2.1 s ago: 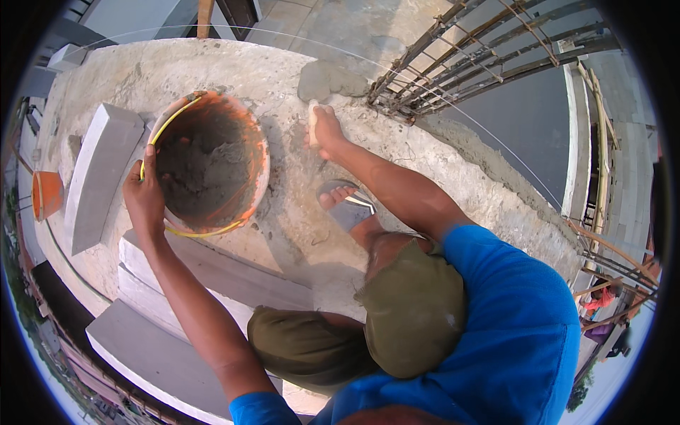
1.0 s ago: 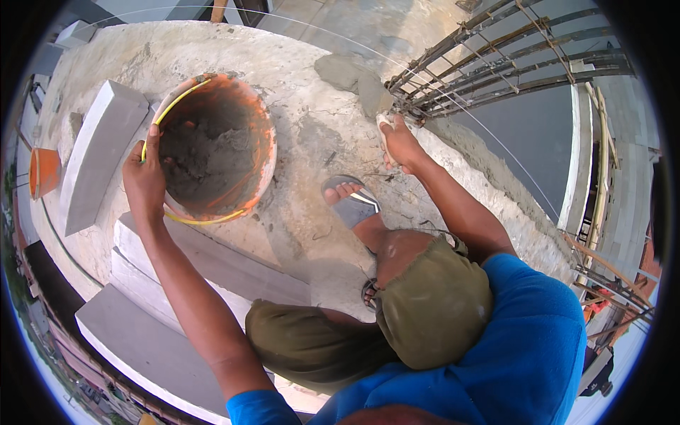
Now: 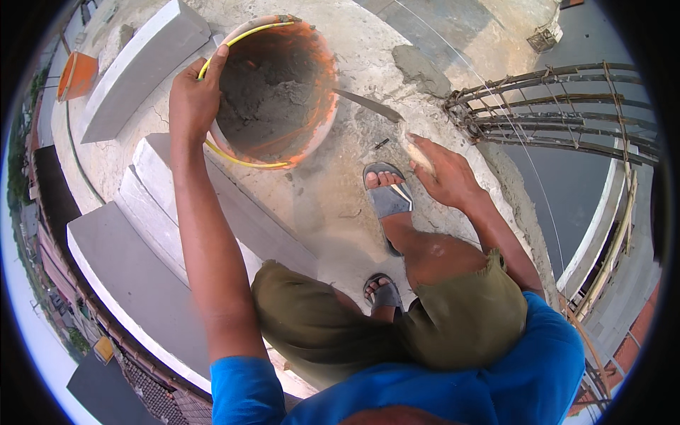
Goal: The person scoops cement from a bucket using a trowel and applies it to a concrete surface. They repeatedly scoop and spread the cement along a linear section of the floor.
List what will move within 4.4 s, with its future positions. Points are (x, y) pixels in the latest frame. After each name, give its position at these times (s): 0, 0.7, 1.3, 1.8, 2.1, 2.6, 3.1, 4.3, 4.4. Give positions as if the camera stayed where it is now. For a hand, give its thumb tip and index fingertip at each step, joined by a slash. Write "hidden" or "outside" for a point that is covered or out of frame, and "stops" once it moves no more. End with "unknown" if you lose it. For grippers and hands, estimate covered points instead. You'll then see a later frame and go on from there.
metal trowel with pale handle: (395, 119) (325, 114) (304, 131) (413, 52) (414, 64) (442, 114) (314, 130) (363, 12) (360, 10)
left hand: (225, 48)/(223, 76) (263, 50)/(253, 64) (226, 47)/(222, 77) (220, 46)/(221, 77) (216, 50)/(216, 83) (229, 45)/(223, 81) (256, 52)/(245, 72) (203, 55)/(209, 78) (205, 53)/(211, 75)
right hand: (417, 164)/(412, 132) (348, 119)/(344, 103) (341, 136)/(324, 134) (419, 75)/(421, 54) (420, 82)/(423, 74) (450, 133)/(444, 127) (346, 151)/(334, 128) (373, 16)/(372, 19) (373, 14)/(370, 19)

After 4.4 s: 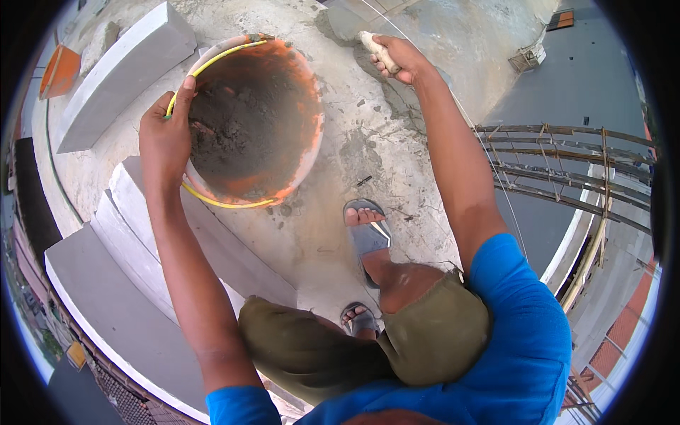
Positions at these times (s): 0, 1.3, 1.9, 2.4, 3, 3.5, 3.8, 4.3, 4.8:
orange bucket with yellow handle: (249, 121) (266, 124) (264, 142) (252, 123) (238, 115) (242, 121) (246, 122) (249, 123) (256, 128)
metal trowel with pale handle: (359, 34) (287, 86) (301, 128) (267, 166) (324, 8) (329, 23) (365, 54) (347, 83) (283, 132)
left hand: (193, 77)/(197, 99) (226, 74)/(215, 106) (249, 97)/(234, 120) (212, 80)/(210, 113) (181, 92)/(189, 122) (178, 98)/(186, 119) (179, 94)/(186, 113) (182, 89)/(189, 105) (219, 85)/(207, 122)
right hand: (373, 40)/(368, 44) (315, 128)/(304, 98) (318, 143)/(312, 124) (304, 167)/(290, 164) (337, 24)/(341, 10) (343, 25)/(337, 29) (381, 62)/(372, 64) (377, 123)/(369, 96) (318, 153)/(293, 127)

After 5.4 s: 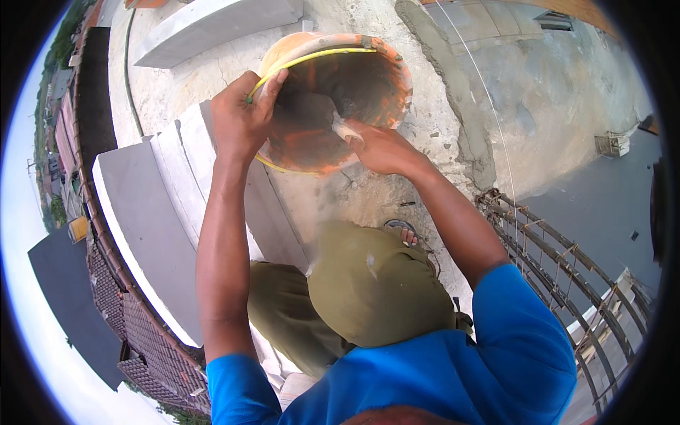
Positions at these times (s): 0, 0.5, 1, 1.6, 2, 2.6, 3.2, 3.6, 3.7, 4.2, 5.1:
orange bucket with yellow handle: (331, 103) (341, 64) (261, 74) (267, 70) (261, 53) (265, 54) (262, 58) (275, 49) (278, 48) (264, 62) (246, 55)
metal trowel with pale handle: (335, 120) (323, 107) (378, 14) (406, 1) (424, 52) (283, 36) (263, 51) (292, 89) (305, 77) (280, 105) outside
left hand: (286, 74)/(264, 100) (304, 53)/(291, 73) (194, 61)/(209, 72) (200, 54)/(214, 69) (202, 46)/(208, 67) (223, 33)/(227, 54) (214, 35)/(225, 51) (237, 19)/(243, 37) (241, 21)/(245, 43) (240, 42)/(241, 70) (190, 59)/(203, 78)
right hand: (353, 136)/(350, 117) (332, 131)/(334, 109) (401, 30)/(391, 25) (412, 11)/(410, 10) (441, 80)/(437, 65) (318, 66)/(295, 50) (299, 70)/(284, 54) (313, 92)/(306, 86) (327, 85)/(318, 77) (299, 113)/(296, 103) outside

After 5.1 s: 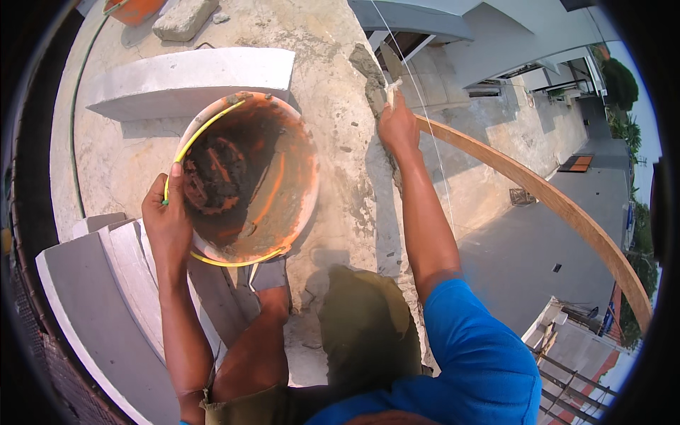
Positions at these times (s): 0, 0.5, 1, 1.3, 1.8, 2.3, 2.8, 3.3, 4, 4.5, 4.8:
orange bucket with yellow handle: (246, 178) (259, 180) (273, 187) (262, 194) (260, 170) (262, 179) (264, 184) (282, 182) (287, 195) (286, 214) (269, 221)
metal trowel with pale handle: (387, 89) (388, 112) (314, 167) (286, 191) (257, 183) (245, 140) (258, 198) (281, 158) (302, 215) (290, 210) (265, 225)
left hand: (176, 162)/(187, 191) (190, 159)/(196, 188) (239, 151)/(231, 181) (219, 151)/(213, 183) (201, 123)/(205, 134) (207, 131)/(209, 137) (234, 125)/(228, 139) (257, 129)/(240, 137) (258, 170)/(247, 189) (282, 203)/(260, 222) (219, 213)/(212, 231)
right hand: (388, 100)/(396, 90) (398, 124)/(391, 125) (346, 211)/(338, 177) (317, 211)/(301, 185) (285, 207)/(273, 186) (269, 193)/(267, 175) (301, 195)/(280, 188) (317, 196)/(291, 175) (330, 241)/(318, 221) (312, 237)/(300, 214) (284, 245)/(276, 221)

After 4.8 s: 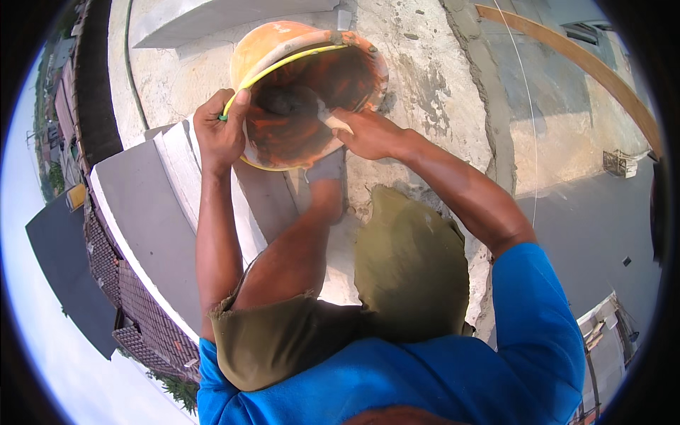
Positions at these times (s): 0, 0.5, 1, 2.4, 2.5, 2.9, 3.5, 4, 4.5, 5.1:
orange bucket with yellow handle: (308, 96) (296, 68) (286, 47) (292, 49) (292, 49) (286, 57) (266, 54) hidden hidden hidden
metal trowel with pale handle: (320, 113) (325, 93) outside outside outside (468, 145) (434, 169) hidden hidden hidden
left hand: (249, 89)/(247, 110) (220, 69)/(234, 89) (219, 47)/(234, 64) (216, 45)/(231, 64) (215, 48)/(231, 65) (209, 65)/(212, 96) (168, 34)/(186, 66) unknown
right hand: (339, 133)/(333, 109) (368, 113)/(348, 100) outside outside outside (453, 178)/(470, 172) (408, 231)/(438, 208) unknown

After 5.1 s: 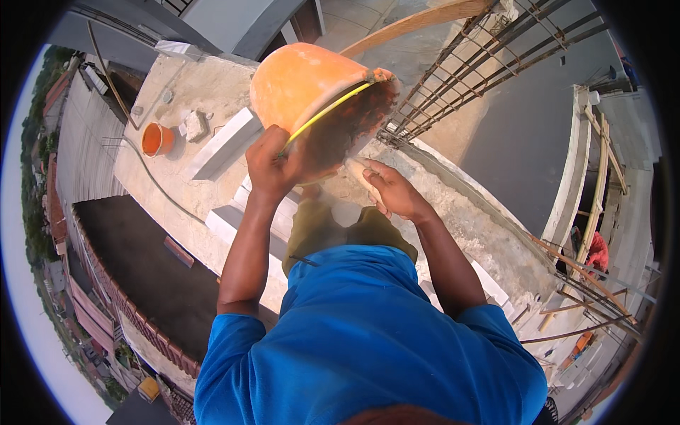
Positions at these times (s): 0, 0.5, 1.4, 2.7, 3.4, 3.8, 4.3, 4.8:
orange bucket with yellow handle: (323, 109) (271, 107) (264, 155) (391, 178) (481, 297) (475, 301) (475, 296) (481, 312)
metal trowel with pale handle: (348, 160) (288, 144) (337, 122) (424, 263) (314, 312) (351, 306) (345, 312) (344, 301)
left hand: (298, 140)/(283, 148) (249, 114)/(239, 129) (234, 164)/(242, 167) (381, 181)/(376, 179) (473, 282)/(472, 280) (459, 298)/(458, 293) (465, 288)/(461, 281) (484, 319)/(487, 311)
right hand: (370, 173)/(367, 162) (301, 142)/(298, 144) (337, 130)/(343, 122) (415, 278)/(419, 279) (308, 307)/(299, 311) (338, 306)/(331, 309) (335, 311)/(328, 316) (332, 297)/(327, 302)

